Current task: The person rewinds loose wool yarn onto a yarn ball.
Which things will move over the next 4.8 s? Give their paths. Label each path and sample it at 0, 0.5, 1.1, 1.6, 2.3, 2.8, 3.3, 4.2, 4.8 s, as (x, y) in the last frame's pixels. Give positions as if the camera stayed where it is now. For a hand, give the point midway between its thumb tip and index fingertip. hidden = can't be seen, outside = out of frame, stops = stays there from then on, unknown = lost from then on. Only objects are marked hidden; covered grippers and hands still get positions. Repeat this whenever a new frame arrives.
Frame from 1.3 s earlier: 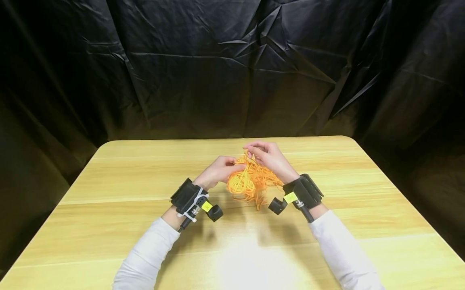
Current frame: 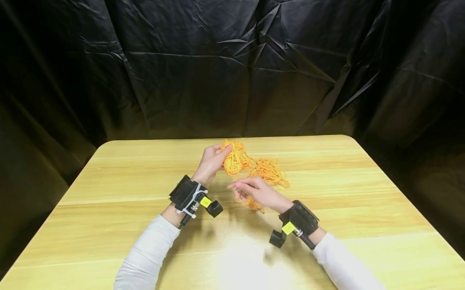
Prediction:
orange yarn ball: (235, 159) (238, 165) (242, 177) (233, 170) (225, 162) (230, 168) (234, 162) (241, 164) (236, 170)
loose orange yarn: (265, 178) (258, 183) (262, 182) (262, 181) (264, 182) (260, 183) (261, 183) (263, 181) (256, 189)
left hand: (227, 148) (235, 156) (242, 166) (231, 162) (220, 153) (229, 159) (229, 153) (236, 155) (236, 163)
right hand: (228, 188) (245, 172) (238, 156) (245, 147) (259, 152) (240, 154) (228, 173) (236, 177) (239, 164)

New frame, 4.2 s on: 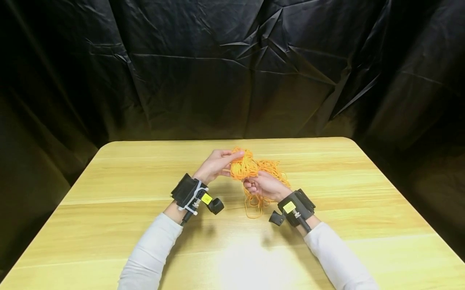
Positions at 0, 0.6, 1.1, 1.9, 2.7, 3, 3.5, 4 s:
orange yarn ball: (243, 165) (237, 171) (238, 174) (233, 161) (238, 164) (241, 172) (239, 176) (236, 164)
loose orange yarn: (264, 182) (258, 190) (261, 184) (262, 185) (264, 184) (260, 190) (263, 183) (263, 186)
left hand: (238, 156) (238, 163) (236, 166) (228, 152) (236, 155) (240, 163) (238, 167) (231, 157)
right hand: (237, 178) (241, 164) (241, 154) (234, 178) (240, 180) (242, 163) (242, 149) (245, 146)

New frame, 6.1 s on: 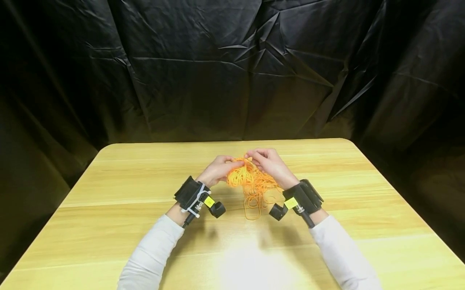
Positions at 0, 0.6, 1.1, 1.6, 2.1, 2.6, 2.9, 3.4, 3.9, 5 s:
orange yarn ball: (240, 173) (234, 161) (237, 167) (239, 176) (241, 185) (237, 179) (235, 173) (234, 162) (239, 170) (241, 178)
left hand: (237, 165) (227, 152) (234, 158) (239, 168) (242, 177) (238, 172) (233, 165) (227, 153) (236, 161) (238, 165)
right hand: (241, 156) (232, 184) (237, 186) (244, 167) (240, 161) (249, 168) (240, 173) (237, 190) (242, 177) (237, 164)

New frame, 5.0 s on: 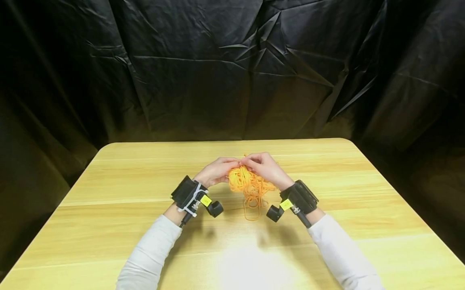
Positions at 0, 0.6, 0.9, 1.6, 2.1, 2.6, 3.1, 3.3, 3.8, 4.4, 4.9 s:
orange yarn ball: (241, 177) (239, 178) (237, 177) (236, 171) (238, 173) (238, 168) (240, 170) (241, 171) (240, 171) (239, 170) (241, 160)
left hand: (239, 165) (237, 164) (237, 164) (234, 161) (236, 164) (233, 155) (237, 158) (237, 161) (235, 164) (234, 164) (234, 156)
right hand: (237, 163) (235, 168) (234, 169) (239, 171) (242, 170) (247, 175) (240, 174) (240, 176) (247, 172) (260, 158) (243, 175)

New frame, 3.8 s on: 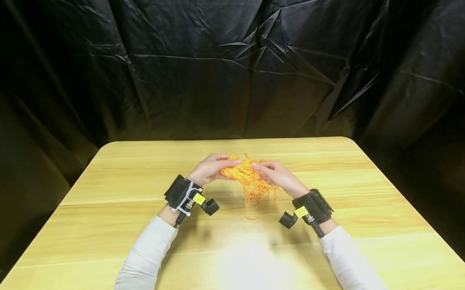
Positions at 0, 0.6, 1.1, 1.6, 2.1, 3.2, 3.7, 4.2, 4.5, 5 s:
orange yarn ball: (240, 170) (239, 169) (241, 159) (239, 159) (239, 162) (243, 154) (240, 159) (242, 165) (246, 168) (245, 155)
left hand: (235, 163) (234, 163) (234, 155) (232, 154) (235, 156) (234, 154) (232, 157) (236, 161) (241, 166) (236, 155)
right hand: (247, 171) (260, 157) (243, 174) (236, 176) (242, 166) (241, 170) (238, 174) (246, 144) (252, 137) (245, 168)

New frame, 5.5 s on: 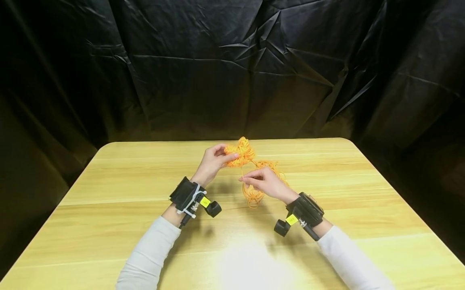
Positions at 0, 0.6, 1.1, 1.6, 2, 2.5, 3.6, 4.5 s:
orange yarn ball: (240, 153) (240, 161) (249, 169) (249, 160) (245, 156) (242, 159) (251, 166) (243, 159)
left hand: (231, 152) (234, 158) (240, 166) (238, 158) (233, 154) (235, 157) (241, 163) (235, 157)
right hand: (236, 182) (240, 162) (243, 147) (246, 168) (239, 176) (242, 171) (248, 162) (236, 179)

